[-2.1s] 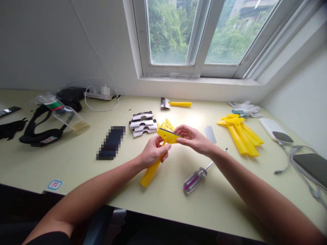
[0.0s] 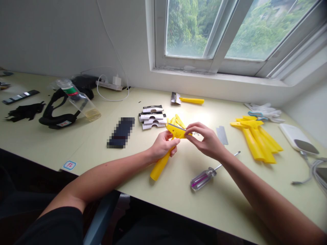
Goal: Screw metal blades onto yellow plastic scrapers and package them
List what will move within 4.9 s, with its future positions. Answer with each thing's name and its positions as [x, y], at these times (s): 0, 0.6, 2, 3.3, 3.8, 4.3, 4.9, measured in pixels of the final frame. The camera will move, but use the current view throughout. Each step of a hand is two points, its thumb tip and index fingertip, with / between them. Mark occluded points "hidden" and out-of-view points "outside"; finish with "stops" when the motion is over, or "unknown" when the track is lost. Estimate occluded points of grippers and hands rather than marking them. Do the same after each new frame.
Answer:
screwdriver with clear and purple handle: [210, 173] [202, 180] [255, 126] [250, 124] [247, 125] [246, 122] [244, 126]
left hand: [184, 140]/[181, 136] [181, 136]/[178, 133] [182, 138]/[179, 135] [180, 134]/[175, 131] stops
right hand: [187, 135]/[186, 135] [206, 184]/[203, 184] [268, 128]/[295, 93] [263, 128]/[270, 104] [260, 134]/[268, 108] [254, 132]/[259, 109] [252, 129]/[257, 106]

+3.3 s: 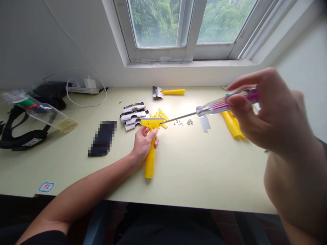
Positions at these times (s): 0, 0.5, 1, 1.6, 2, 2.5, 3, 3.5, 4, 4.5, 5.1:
yellow plastic scraper with metal blade: [152, 146] [151, 145] [150, 144] [150, 145] [149, 145] [149, 145] [148, 143] [150, 143] [157, 146] stops
screwdriver with clear and purple handle: [212, 108] [209, 110] [208, 107] [207, 111] [206, 108] [206, 108] [220, 103] [187, 144] [184, 145] stops
left hand: [159, 129]/[155, 127] [159, 129]/[155, 127] [158, 129]/[153, 127] [158, 129]/[154, 127] [158, 129]/[154, 127] [158, 129]/[154, 126] [156, 127]/[151, 126] [147, 126]/[152, 127] [160, 133]/[163, 123] [166, 137]/[166, 126] [168, 140]/[166, 128]
right hand: [224, 110]/[225, 86] [221, 116]/[224, 90] [218, 115]/[218, 91] [217, 113]/[217, 89] [215, 112]/[217, 84] [216, 112]/[216, 88] [229, 107]/[236, 90] [198, 148]/[196, 141] [182, 124]/[184, 126] [184, 129]/[185, 130] [178, 135]/[178, 136]

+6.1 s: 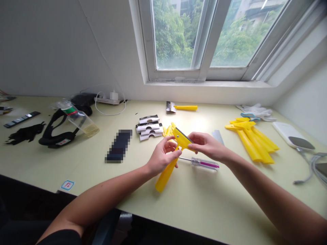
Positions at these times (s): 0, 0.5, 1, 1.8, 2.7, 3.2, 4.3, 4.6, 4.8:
yellow plastic scraper with metal blade: [173, 159] [176, 144] [173, 143] [170, 152] [172, 158] [172, 159] [167, 150] stops
screwdriver with clear and purple handle: [198, 162] [198, 162] [198, 162] [198, 162] [198, 162] [198, 162] [198, 161] [204, 159] [238, 140]
left hand: [183, 151]/[178, 138] [173, 152]/[183, 144] [175, 149]/[182, 139] [178, 144]/[176, 132] [180, 152]/[183, 141] [179, 152]/[183, 141] [174, 143]/[173, 133] [173, 141]/[172, 130] [172, 141]/[171, 129]
right hand: [188, 147]/[189, 146] [186, 145]/[186, 143] [206, 134]/[202, 135] [204, 140]/[204, 142] [188, 144]/[188, 145] [188, 142]/[188, 144] [208, 170]/[205, 162] [219, 166]/[219, 161] [246, 135]/[243, 131]

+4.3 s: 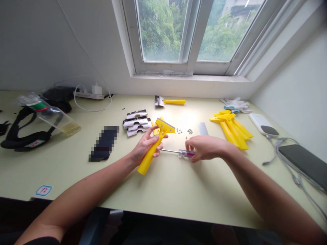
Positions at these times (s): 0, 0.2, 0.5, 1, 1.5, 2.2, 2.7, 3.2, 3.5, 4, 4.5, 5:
screwdriver with clear and purple handle: [183, 153] [189, 151] [217, 130] [219, 110] [216, 110] [215, 110] [203, 123] [207, 116] [202, 115] [207, 116] [206, 115] [208, 118]
right hand: [193, 160]/[190, 153] [202, 155]/[202, 151] [224, 125]/[222, 121] [230, 101]/[236, 101] [227, 102]/[232, 102] [225, 101]/[232, 102] [217, 136]/[213, 128] [215, 109]/[224, 110] [210, 121]/[214, 109] [218, 115]/[221, 100] [215, 119]/[218, 99] [219, 119]/[225, 95]

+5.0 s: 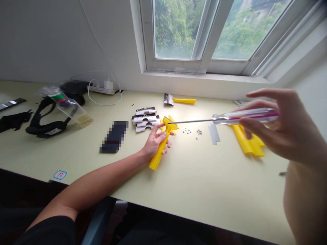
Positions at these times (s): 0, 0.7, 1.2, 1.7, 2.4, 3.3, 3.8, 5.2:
yellow plastic scraper with metal blade: [162, 142] [162, 142] [161, 142] [162, 142] [161, 142] [157, 138] [163, 144] [163, 149]
screwdriver with clear and purple handle: [226, 118] [221, 116] [222, 118] [222, 115] hidden [236, 111] [187, 153] [187, 157]
left hand: [169, 133]/[166, 126] [169, 132]/[165, 126] [168, 132]/[165, 124] [168, 132]/[165, 123] [168, 132]/[165, 121] [161, 127]/[158, 116] [171, 136]/[166, 126] [169, 139]/[162, 137]
right hand: [239, 121]/[249, 95] [229, 125]/[247, 88] [228, 124]/[240, 94] [233, 121]/[241, 100] unknown

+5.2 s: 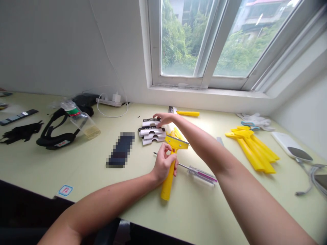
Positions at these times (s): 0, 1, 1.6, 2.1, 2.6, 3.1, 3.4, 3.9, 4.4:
yellow plastic scraper with metal blade: [172, 165] [154, 135] [156, 134] [161, 136] [164, 137] [172, 146] [174, 149] [196, 148] [206, 155]
black and white cardboard packaging sleeve: hidden [183, 146] [176, 154] [173, 154] [175, 149] [172, 147] [174, 153] [187, 135] [194, 135]
left hand: [178, 154]/[170, 151] [152, 128]/[148, 124] [157, 126]/[156, 125] [163, 129]/[159, 129] [165, 130]/[160, 129] [168, 134]/[164, 132] [172, 137]/[168, 136] [172, 148]/[169, 144] [172, 143]/[173, 134]

